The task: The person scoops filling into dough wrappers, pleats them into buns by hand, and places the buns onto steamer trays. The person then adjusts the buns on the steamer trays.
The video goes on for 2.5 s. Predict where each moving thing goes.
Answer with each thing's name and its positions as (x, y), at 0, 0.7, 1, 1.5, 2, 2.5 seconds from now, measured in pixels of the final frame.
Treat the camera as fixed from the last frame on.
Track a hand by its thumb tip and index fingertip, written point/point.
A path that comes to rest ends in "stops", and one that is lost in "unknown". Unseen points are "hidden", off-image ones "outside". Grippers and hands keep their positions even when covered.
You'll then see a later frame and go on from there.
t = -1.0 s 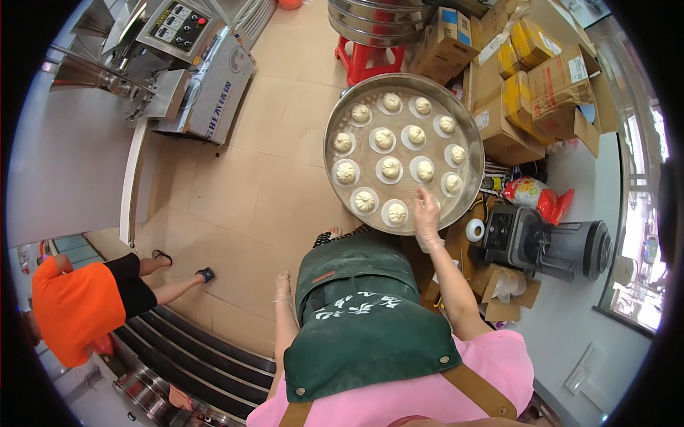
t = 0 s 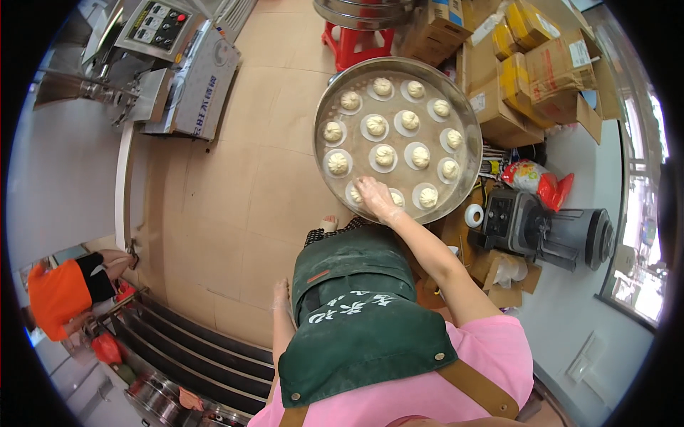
left hand: (286, 277)/(288, 283) (280, 259)/(281, 263) (285, 268)/(287, 273) (287, 266)/(291, 272) (288, 270)/(292, 275) (250, 275)/(255, 282)
right hand: (360, 203)/(355, 180) (425, 194)/(428, 190) (387, 210)/(390, 195) (388, 190)/(395, 171) (374, 165)/(381, 144) (371, 137)/(384, 121)

